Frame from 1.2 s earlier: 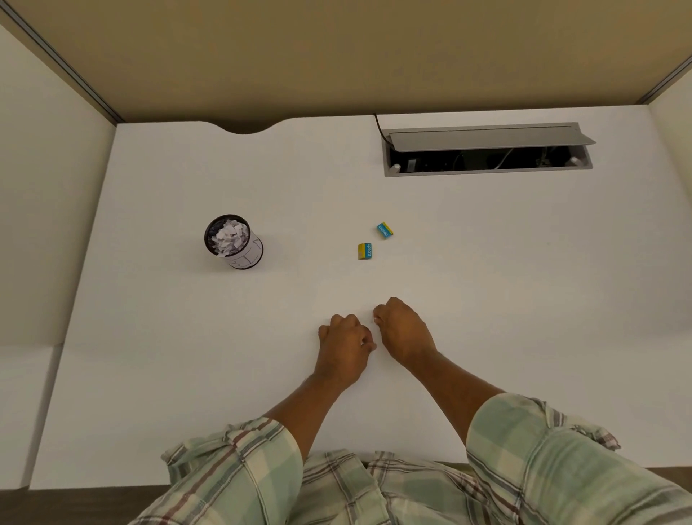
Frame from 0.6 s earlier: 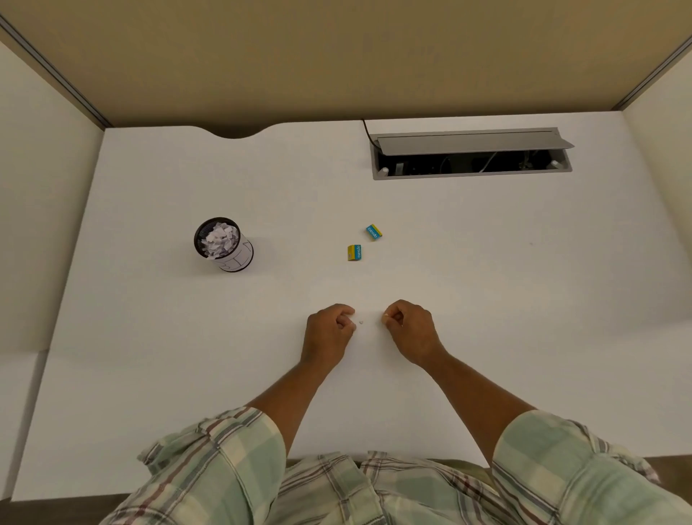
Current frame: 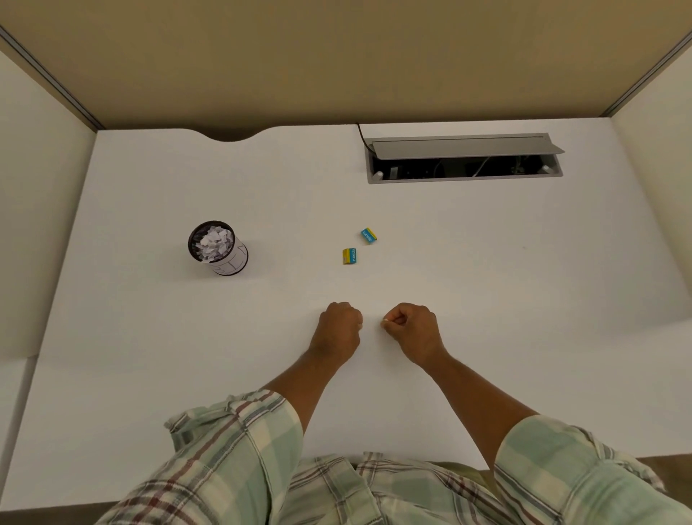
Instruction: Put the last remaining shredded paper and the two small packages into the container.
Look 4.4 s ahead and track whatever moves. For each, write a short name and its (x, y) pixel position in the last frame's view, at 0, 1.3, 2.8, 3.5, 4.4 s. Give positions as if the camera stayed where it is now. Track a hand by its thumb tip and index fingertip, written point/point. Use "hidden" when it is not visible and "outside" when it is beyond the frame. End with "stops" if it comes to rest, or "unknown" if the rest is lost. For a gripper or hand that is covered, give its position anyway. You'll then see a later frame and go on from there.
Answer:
small yellow and blue package: (349, 255) hidden (346, 256) (264, 231) (206, 242)
small yellow and blue package: (369, 235) (369, 235) (370, 239) (282, 225) (220, 240)
left hand: (353, 325)/(356, 320) (181, 233)/(184, 232) (346, 262)/(345, 253) (249, 231)/(256, 228) (202, 244)/(201, 241)
right hand: (383, 323)/(385, 326) (223, 218)/(214, 221) (372, 242)/(375, 241) (287, 225)/(283, 227) (229, 235)/(232, 236)

